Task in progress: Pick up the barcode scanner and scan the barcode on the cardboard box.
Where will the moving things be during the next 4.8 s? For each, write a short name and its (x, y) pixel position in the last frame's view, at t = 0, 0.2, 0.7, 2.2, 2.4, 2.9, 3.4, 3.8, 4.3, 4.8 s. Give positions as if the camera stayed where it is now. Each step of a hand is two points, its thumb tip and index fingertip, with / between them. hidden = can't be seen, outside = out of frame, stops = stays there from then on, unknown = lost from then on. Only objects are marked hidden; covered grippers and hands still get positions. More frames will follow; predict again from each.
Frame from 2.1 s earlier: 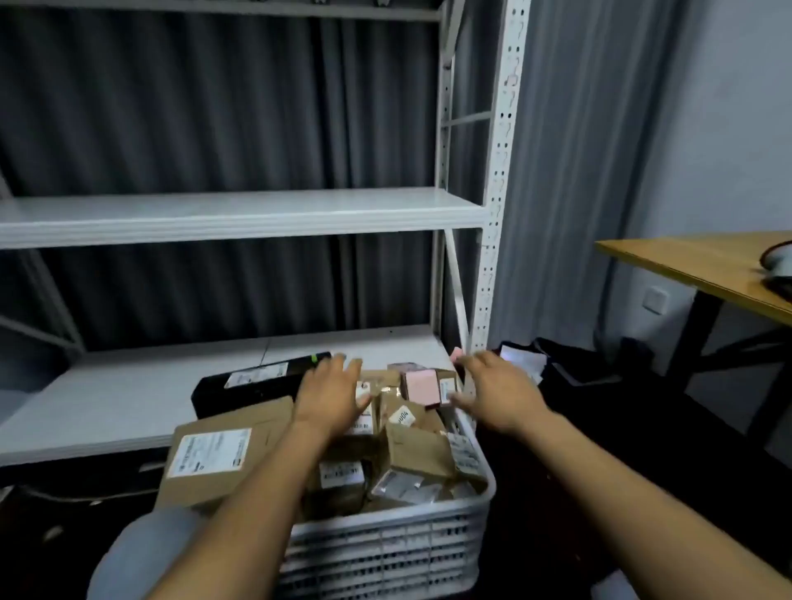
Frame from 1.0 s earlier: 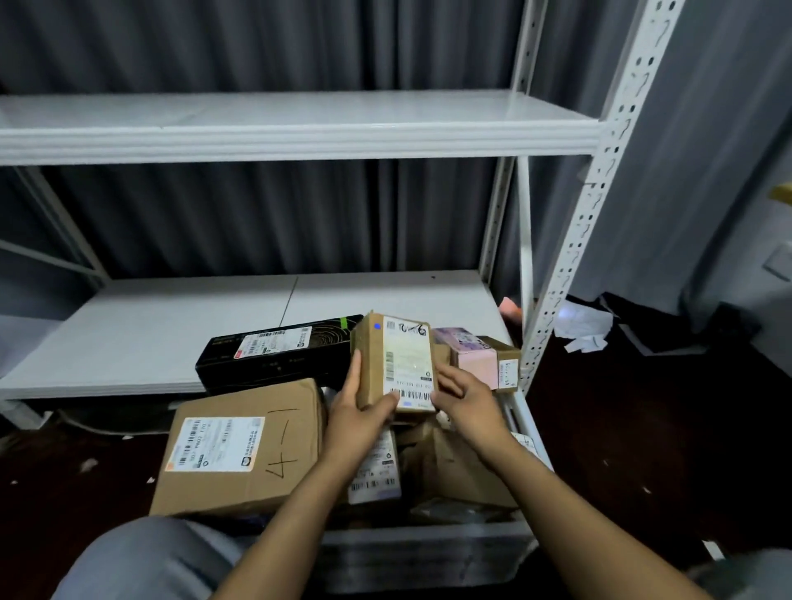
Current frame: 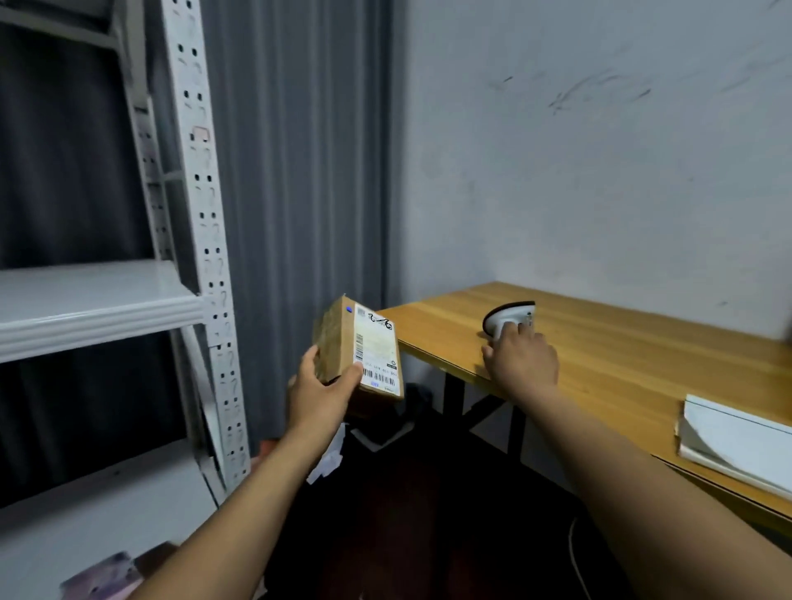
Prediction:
small cardboard box with blue dot: (360, 349) (361, 340) (326, 352) outside outside outside outside outside (31, 283) (50, 270)
handheld barcode scanner: (510, 319) (509, 317) (440, 302) (118, 587) (138, 581) (145, 562) (118, 360) (84, 281) (109, 259) (94, 273)
left hand: (356, 364)/(317, 343) (361, 351)/(325, 329) (320, 358)/(287, 341) outside outside outside outside outside (5, 297)/outside (16, 289)/outside
right hand: (486, 342)/(506, 332) (486, 337)/(507, 334) (437, 330)/(462, 313) outside outside outside (119, 400)/(129, 408) (91, 315)/(97, 321) (112, 285)/(118, 288) (84, 295)/(108, 299)

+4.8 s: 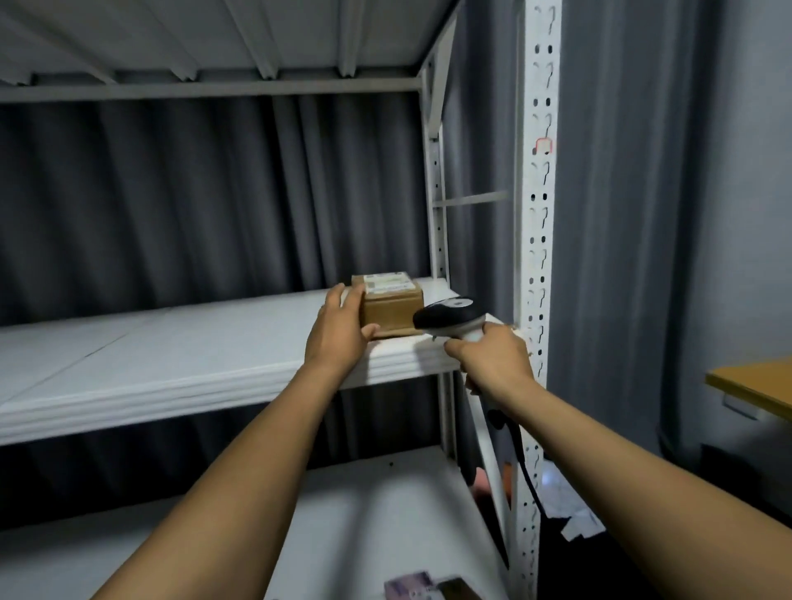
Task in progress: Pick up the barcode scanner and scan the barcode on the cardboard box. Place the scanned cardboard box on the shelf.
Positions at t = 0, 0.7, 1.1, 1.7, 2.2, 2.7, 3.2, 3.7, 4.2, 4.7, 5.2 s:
handheld barcode scanner: (452, 317) outside outside outside outside outside outside outside outside outside (417, 379)
long black box: hidden outside outside outside hidden hidden outside outside outside outside (249, 419)
left hand: (376, 324)/(359, 282) outside outside outside outside outside outside outside outside outside (217, 394)/(230, 406)
right hand: (442, 340)/(454, 342) outside outside outside outside outside outside outside outside outside (399, 420)/(417, 435)

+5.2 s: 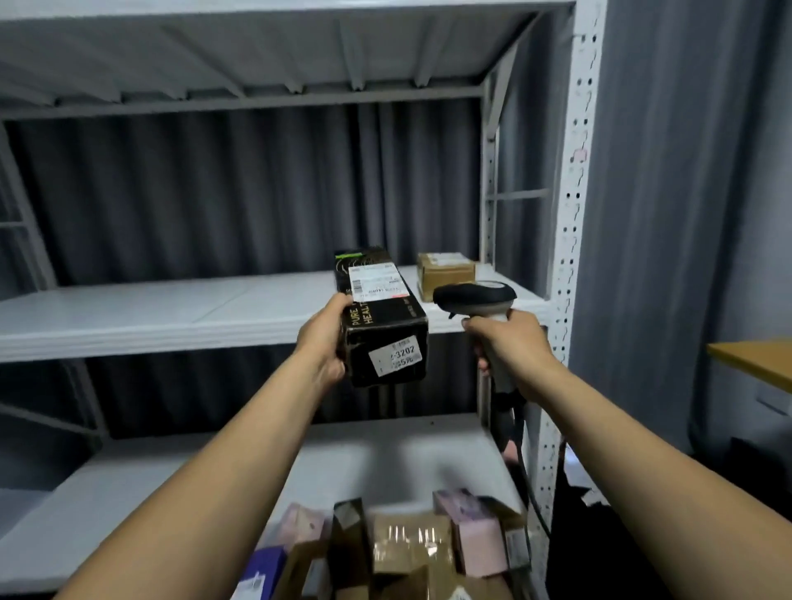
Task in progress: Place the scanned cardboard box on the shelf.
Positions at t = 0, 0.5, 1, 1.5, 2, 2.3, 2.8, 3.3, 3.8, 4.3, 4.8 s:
handheld barcode scanner: (475, 299) (473, 270) (474, 264) (476, 269) (462, 281) (429, 363) (407, 526) (444, 570) (435, 563) (456, 562) (448, 566)
long black box: (379, 314) (393, 286) (397, 283) (406, 273) stops
cardboard box with label marked 3-3: outside outside outside outside outside outside outside outside (381, 588) (397, 591) (330, 569)
left hand: (361, 300)/(368, 307) (378, 257)/(381, 263) (407, 296)/(398, 256) (414, 282)/(409, 248) (402, 298)/(399, 265) (365, 395)/(362, 362) outside/(348, 589) outside outside/(335, 586) outside/(357, 580) outside/(275, 571)
right hand: (463, 322)/(473, 331) (466, 288)/(471, 294) (469, 279)/(476, 286) (470, 280)/(478, 289) (455, 297)/(465, 306) (427, 386)/(436, 392) (404, 558)/(419, 552) outside (421, 597)/(423, 595) (444, 599)/(441, 593) outside

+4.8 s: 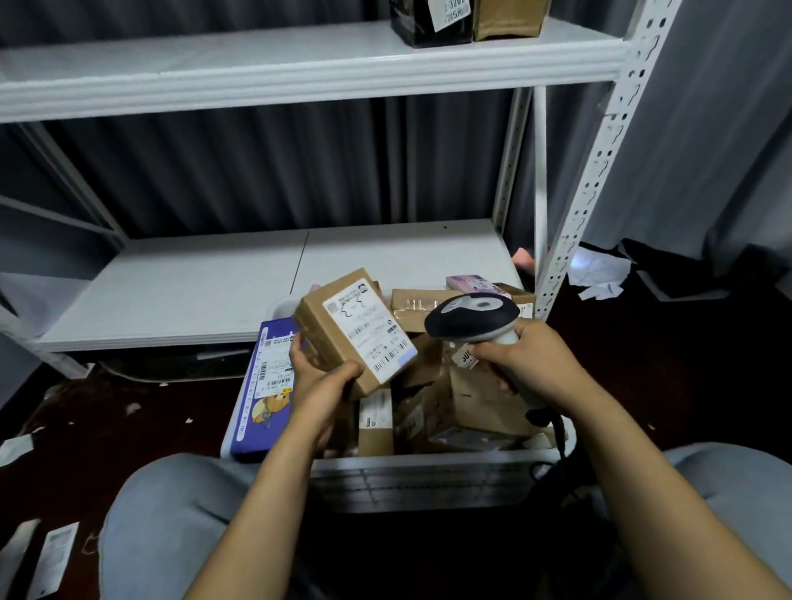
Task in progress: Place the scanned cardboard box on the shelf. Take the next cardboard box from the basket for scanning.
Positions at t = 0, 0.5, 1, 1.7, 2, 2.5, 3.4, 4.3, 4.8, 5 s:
handheld barcode scanner: (473, 318) (482, 320) (490, 303) (648, 52) outside outside outside (571, 67) (529, 248) (514, 260)
cardboard box with label marked 3-3: (355, 332) (344, 325) (363, 313) (522, 76) (548, 12) outside (512, 4) stops
taped cardboard box with purple print: (421, 308) (421, 308) (421, 308) (421, 308) (421, 308) (421, 308) (421, 308) (421, 308) (437, 313) (433, 318)
left hand: (364, 367)/(306, 327) (352, 365)/(295, 327) (366, 338)/(318, 314) (487, 47)/(497, 74) outside (546, 5)/outside outside (478, 109)/(473, 76) (437, 314)/(435, 278) (426, 328)/(426, 279)
right hand: (470, 348)/(479, 352) (480, 350)/(497, 357) (482, 335)/(495, 339) (611, 87)/(619, 103) (621, 24)/(626, 39) (613, 12)/(619, 27) outside/(590, 9) (562, 98)/(570, 106) (524, 270)/(535, 269) (509, 277)/(520, 279)

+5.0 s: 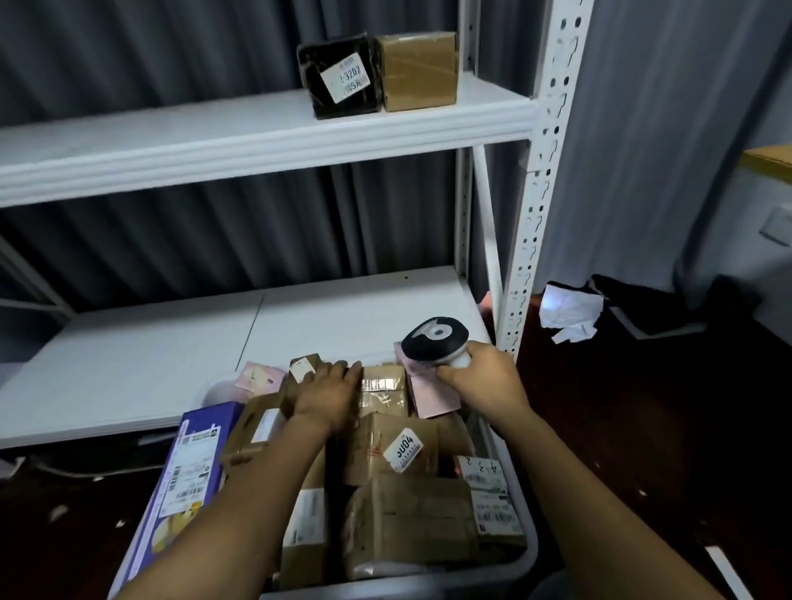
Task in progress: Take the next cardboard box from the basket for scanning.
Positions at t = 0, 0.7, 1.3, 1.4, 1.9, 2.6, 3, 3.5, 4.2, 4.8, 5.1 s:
handheld barcode scanner: (436, 341) (438, 335) (464, 318) (465, 319) (448, 331) (412, 369) (419, 360) (406, 384) (425, 370) (438, 249) (391, 114)
taped cardboard box with purple print: (380, 391) (359, 375) (388, 370) (389, 377) (379, 414) (359, 420) (383, 413) (331, 385) (339, 394) (331, 279) (273, 148)
left hand: (355, 417)/(356, 357) (355, 387)/(316, 350) (331, 382)/(353, 384) (338, 383)/(352, 377) (396, 409)/(359, 378) (347, 399)/(298, 378) (372, 454)/(330, 381) (308, 391)/(290, 371) (312, 392)/(298, 368) (271, 276)/(286, 278) (210, 125)/(232, 146)
right hand: (430, 363)/(447, 362) (429, 362)/(442, 364) (438, 337)/(433, 345) (438, 335)/(437, 349) (427, 351)/(418, 358) (405, 403)/(410, 396) (407, 389)/(408, 382) (410, 417)/(415, 404) (430, 404)/(440, 396) (421, 285)/(431, 293) (373, 152)/(382, 165)

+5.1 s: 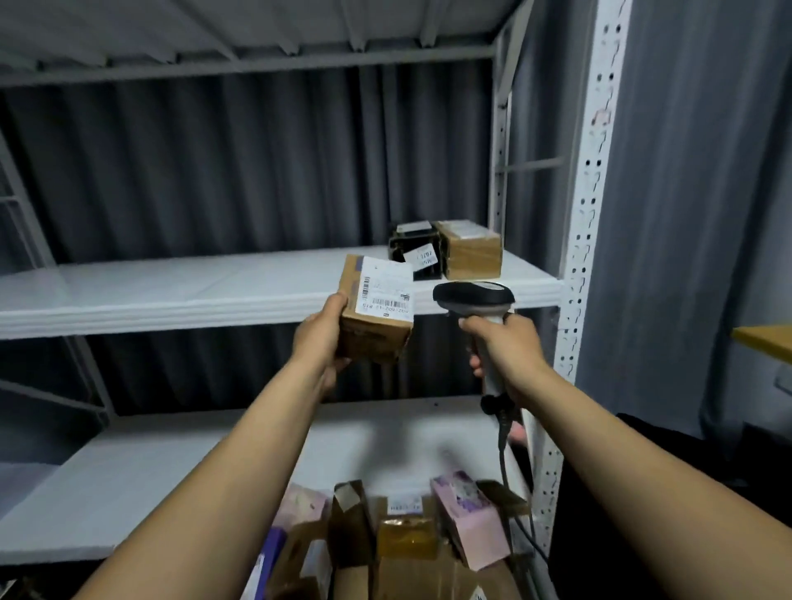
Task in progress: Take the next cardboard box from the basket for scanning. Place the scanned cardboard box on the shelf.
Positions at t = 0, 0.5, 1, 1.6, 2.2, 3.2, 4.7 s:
handheld barcode scanner: (474, 299) (444, 232) (442, 206) (435, 244) (507, 435) (525, 460) (487, 457)
taped cardboard box with purple print: (376, 307) (361, 266) (368, 260) (363, 244) (362, 255) stops
pink and lilac box: (470, 518) (470, 518) (470, 518) (470, 518) (467, 517) (435, 479) (416, 490)
left hand: (347, 296)/(359, 309) (330, 229)/(335, 261) (359, 262)/(358, 230) (371, 267)/(368, 240) (449, 496)/(438, 466) (443, 468)/(413, 455) (374, 510)/(348, 472)
right hand: (460, 322)/(466, 330) (440, 255)/(446, 256) (438, 225)/(447, 226) (436, 267)/(442, 268) (509, 462)/(514, 456) (515, 486)/(522, 493) (470, 476)/(475, 479)

